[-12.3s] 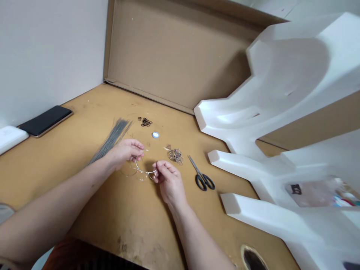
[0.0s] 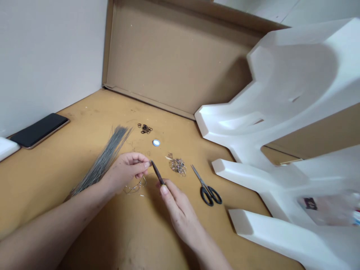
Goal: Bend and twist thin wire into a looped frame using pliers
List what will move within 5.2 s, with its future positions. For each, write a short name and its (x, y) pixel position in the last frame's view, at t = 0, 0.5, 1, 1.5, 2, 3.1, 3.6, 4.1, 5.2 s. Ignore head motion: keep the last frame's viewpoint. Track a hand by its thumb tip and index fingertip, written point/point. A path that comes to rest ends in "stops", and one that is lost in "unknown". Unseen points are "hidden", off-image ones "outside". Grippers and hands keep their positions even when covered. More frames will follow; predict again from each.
yellow-handled pliers: (161, 181) (161, 181) (161, 182) (160, 182) (160, 183) (161, 193) (160, 192) (160, 185) (150, 192)
right hand: (160, 185)/(157, 194) (160, 184)/(158, 194) (160, 185)/(159, 195) (159, 184)/(164, 201) (160, 184)/(162, 203) (163, 190)/(154, 219) (164, 188)/(155, 216) (159, 188)/(156, 203) (151, 194)/(153, 210)

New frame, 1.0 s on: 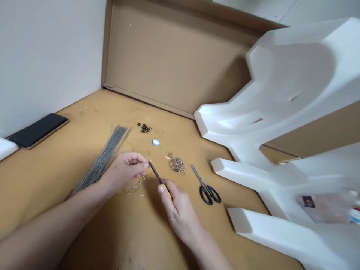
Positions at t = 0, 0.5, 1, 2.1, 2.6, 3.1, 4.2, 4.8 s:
yellow-handled pliers: (160, 181) (160, 182) (160, 182) (160, 192) (160, 191) (159, 184) (150, 191) (164, 181)
left hand: (149, 165)/(146, 168) (149, 165)/(146, 168) (149, 165)/(146, 169) (152, 169)/(146, 170) (151, 168)/(147, 168) (151, 157)/(149, 168) (146, 164)/(142, 163) (146, 160)/(143, 161)
right hand: (159, 184)/(159, 195) (159, 184)/(164, 200) (160, 184)/(161, 202) (163, 189)/(154, 218) (163, 187)/(155, 215) (159, 187)/(156, 203) (150, 193)/(153, 209) (163, 185)/(158, 187)

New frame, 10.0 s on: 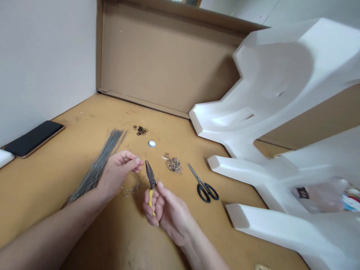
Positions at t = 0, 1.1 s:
left hand: (142, 159)/(138, 160) (141, 165)/(138, 168)

